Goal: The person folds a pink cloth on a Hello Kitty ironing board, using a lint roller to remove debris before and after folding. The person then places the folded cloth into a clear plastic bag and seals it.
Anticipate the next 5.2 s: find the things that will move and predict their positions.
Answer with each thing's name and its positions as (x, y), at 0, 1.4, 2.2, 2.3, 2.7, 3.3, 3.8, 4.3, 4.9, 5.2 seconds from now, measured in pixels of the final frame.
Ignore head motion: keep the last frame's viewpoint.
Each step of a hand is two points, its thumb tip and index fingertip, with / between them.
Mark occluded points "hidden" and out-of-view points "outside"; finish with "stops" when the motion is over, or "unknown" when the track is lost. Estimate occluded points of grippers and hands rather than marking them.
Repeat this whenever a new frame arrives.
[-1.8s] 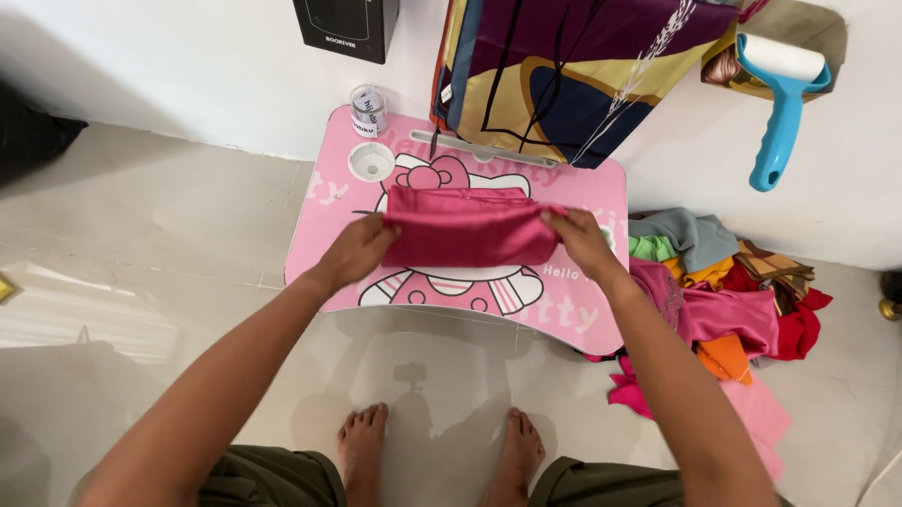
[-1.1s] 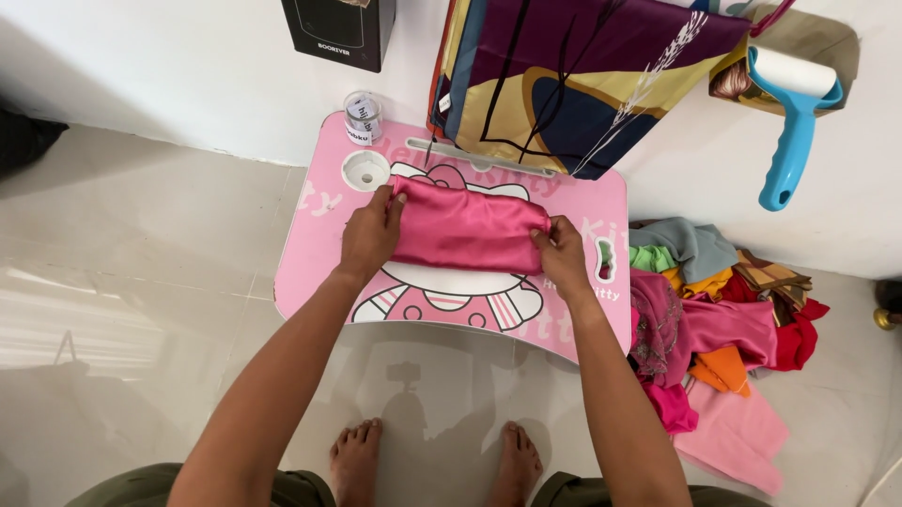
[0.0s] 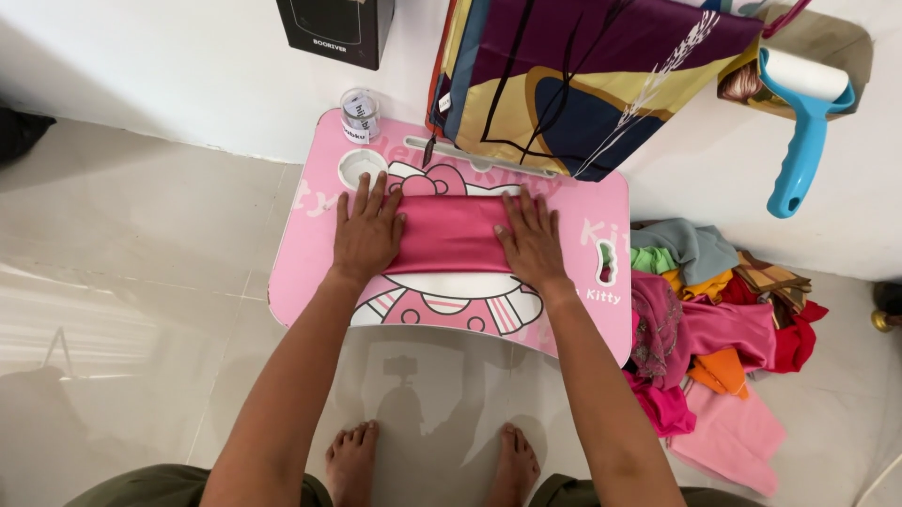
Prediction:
pink satin cloth: (451, 234) (511, 258) stops
blue lint roller: (809, 118) (808, 111) (511, 319) (509, 304) (483, 196) (548, 303) (545, 226) (535, 266) (499, 309) (481, 221)
left hand: (402, 214)/(400, 191) (488, 339)/(489, 314) (483, 377)/(482, 350) (483, 375)/(481, 351) (486, 368)/(488, 342) (483, 365)/(490, 339) stops
right hand: (496, 227)/(503, 195) (785, 143)/(826, 135) (521, 356)/(520, 327) (515, 336)/(515, 308) (491, 219)/(487, 197) (553, 335)/(558, 311) (555, 253)/(558, 230) (539, 300)/(543, 275) (508, 346)/(512, 316) (489, 251)/(489, 226)

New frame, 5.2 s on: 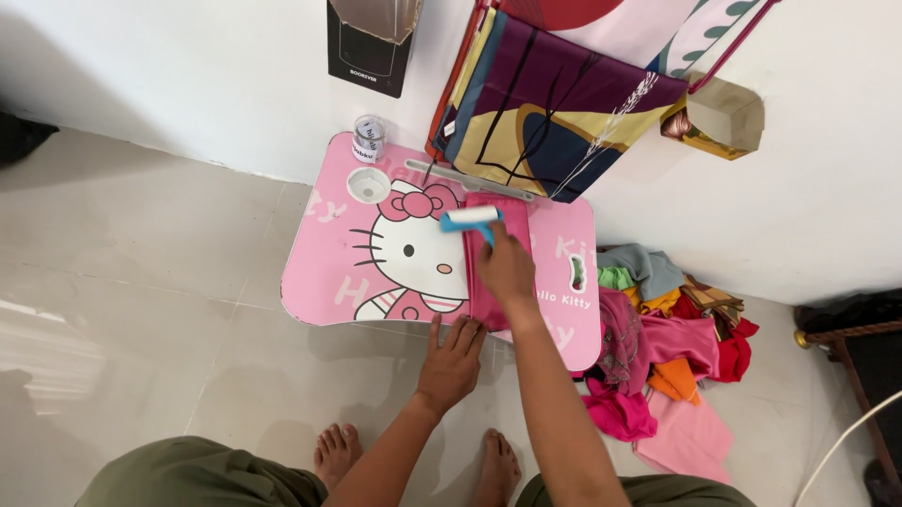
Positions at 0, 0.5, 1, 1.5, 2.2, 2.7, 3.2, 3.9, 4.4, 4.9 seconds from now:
pink satin cloth: (493, 262) (493, 262) (493, 262) (493, 262) (495, 269) (507, 285) (513, 295) (518, 293) (485, 287) (480, 283)
blue lint roller: (478, 224) (549, 220) (768, 115) (725, 159) stops
left hand: (472, 354)/(484, 327) (471, 348)/(485, 327) (465, 342)/(482, 326) (480, 327)/(496, 311) (501, 281)/(497, 259) (470, 248)/(460, 222) (540, 293)/(524, 262) (526, 294)/(520, 268) (462, 260)/(467, 247) (457, 247)/(465, 244)
right hand: (485, 248)/(485, 228) (560, 252)/(569, 230) (760, 148)/(783, 130) (599, 241)/(635, 203) (520, 296)/(504, 259) (567, 278)/(557, 272) (578, 283)/(571, 281) (582, 273)/(577, 279) (519, 253)/(521, 268) (472, 300)/(492, 270)

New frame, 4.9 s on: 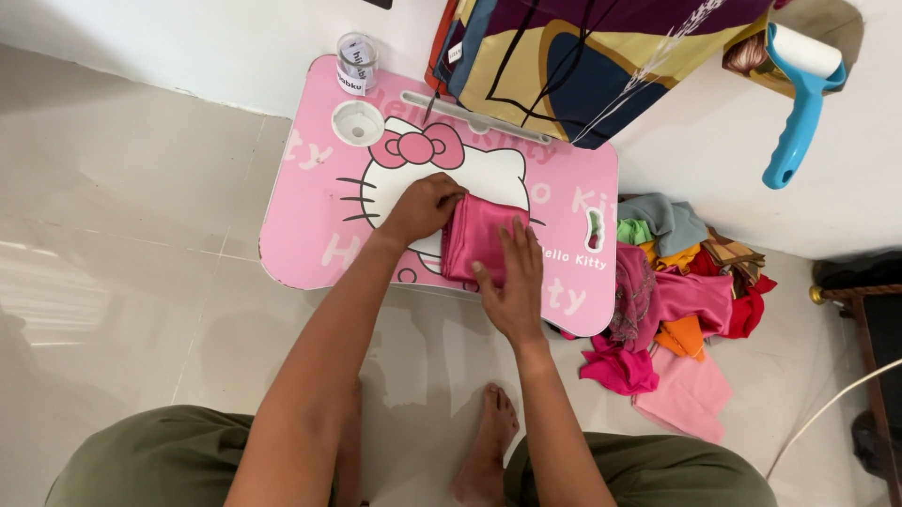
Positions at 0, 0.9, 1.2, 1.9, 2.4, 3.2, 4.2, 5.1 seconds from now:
blue lint roller: (805, 92) (805, 92) (805, 92) (805, 92) (805, 92) (746, 196) (527, 295) (479, 233)
left hand: (458, 198)/(467, 194) (436, 273)/(417, 238) (463, 321)/(450, 275) (407, 382)/(429, 337) (368, 325)/(365, 292) (424, 344)/(431, 316) (451, 339)/(474, 303) (454, 349)/(473, 299)
right hand: (474, 263)/(497, 229) (442, 349)/(436, 333) unknown

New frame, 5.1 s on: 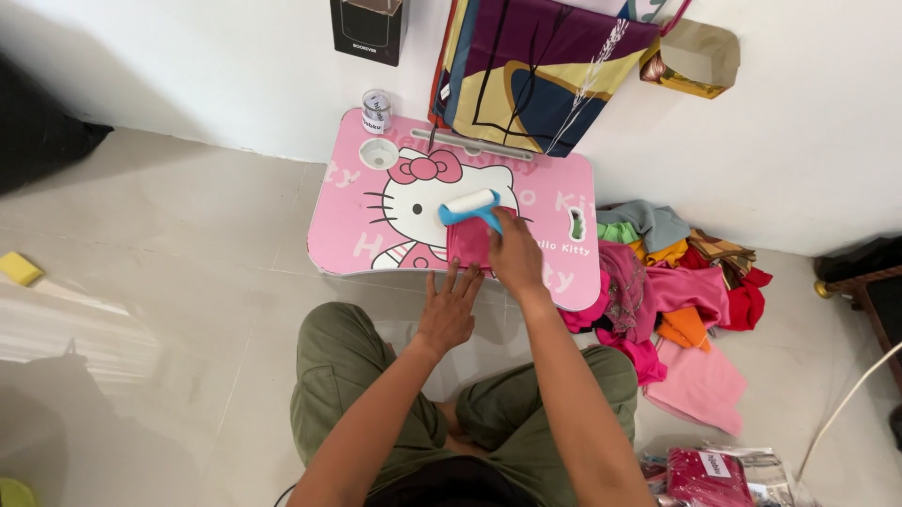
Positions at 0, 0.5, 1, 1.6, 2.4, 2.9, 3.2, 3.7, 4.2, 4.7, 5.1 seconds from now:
blue lint roller: (478, 213) (501, 221) (473, 221) (505, 240) (715, 57) (703, 90) stops
clear plastic bag: hidden hidden hidden hidden hidden hidden hidden hidden outside (451, 39) (496, 243)
left hand: (468, 320)/(481, 276) (471, 319)/(480, 272) (474, 318)/(480, 271) (473, 318)/(479, 273) (474, 322)/(478, 276) (476, 296)/(477, 273) (474, 274)/(475, 258) (444, 7)/(447, 9) outside (400, 35)/(394, 39) (464, 263)/(461, 249)
right hand: (492, 235)/(493, 216) (509, 245)/(512, 227) (484, 240)/(485, 221) (512, 266)/(516, 246) (708, 90)/(733, 70) (674, 140)/(723, 115) (611, 239)/(645, 219) (544, 283)/(555, 266) (546, 283)/(558, 266) (538, 275)/(551, 254) (502, 244)/(510, 225)

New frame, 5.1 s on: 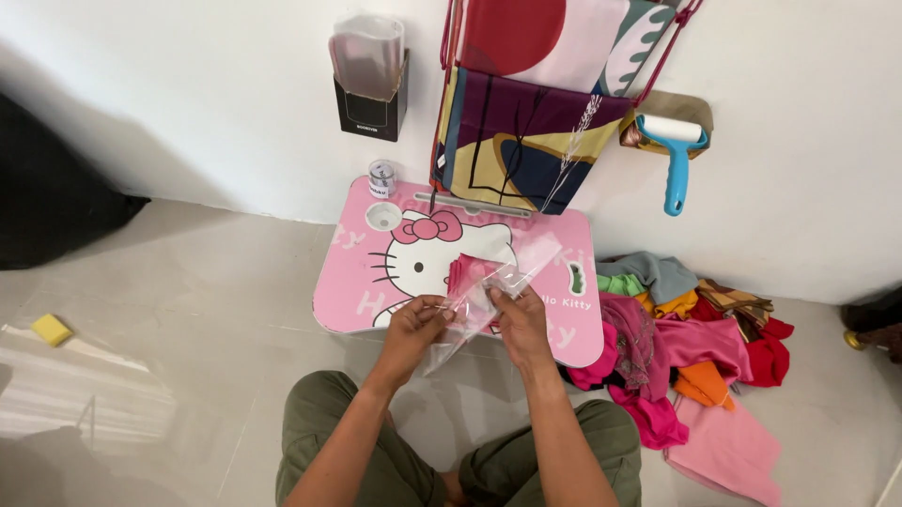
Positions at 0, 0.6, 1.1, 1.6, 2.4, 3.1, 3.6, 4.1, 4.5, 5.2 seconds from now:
clear plastic bag: (486, 293) (479, 291) (457, 313) (417, 288) (415, 286) (405, 289) stops
left hand: (453, 314)/(451, 300) (458, 278)/(458, 276) (440, 306)/(433, 303) (416, 279)/(411, 273) (392, 279)/(391, 252) (378, 279)/(362, 253) (389, 249)/(378, 243) (377, 194)/(375, 193) (380, 176)/(375, 172) (378, 163)/(381, 168)
right hand: (492, 294)/(500, 276) (496, 300)/(480, 304) (508, 298)/(514, 290) (469, 299)/(487, 269) (528, 302)/(547, 283) (529, 306)/(546, 293) stops

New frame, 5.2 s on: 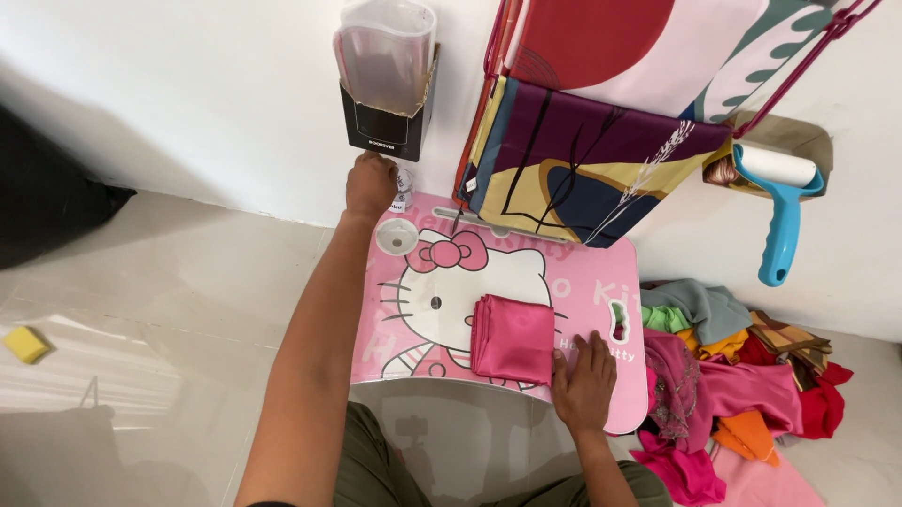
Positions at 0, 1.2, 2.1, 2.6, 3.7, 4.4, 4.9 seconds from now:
pink satin cloth: (513, 339) (513, 339) (505, 345) (503, 377) (498, 376) (498, 374) (503, 390)
small white brand label: hidden (517, 311) (511, 322) (518, 348) hidden hidden hidden
left hand: (388, 168)/(392, 173) (493, 355)/(490, 336) (524, 424)/(505, 411) (498, 385)/(494, 387) (492, 347)/(493, 354) (504, 351)/(495, 354) (507, 348)/(502, 351)
right hand: (559, 354)/(576, 336) (522, 316)/(528, 302) (510, 323)/(501, 303) (514, 351)/(525, 329) (511, 374)/(523, 353) (508, 372)/(523, 352) (497, 394)/(499, 346)

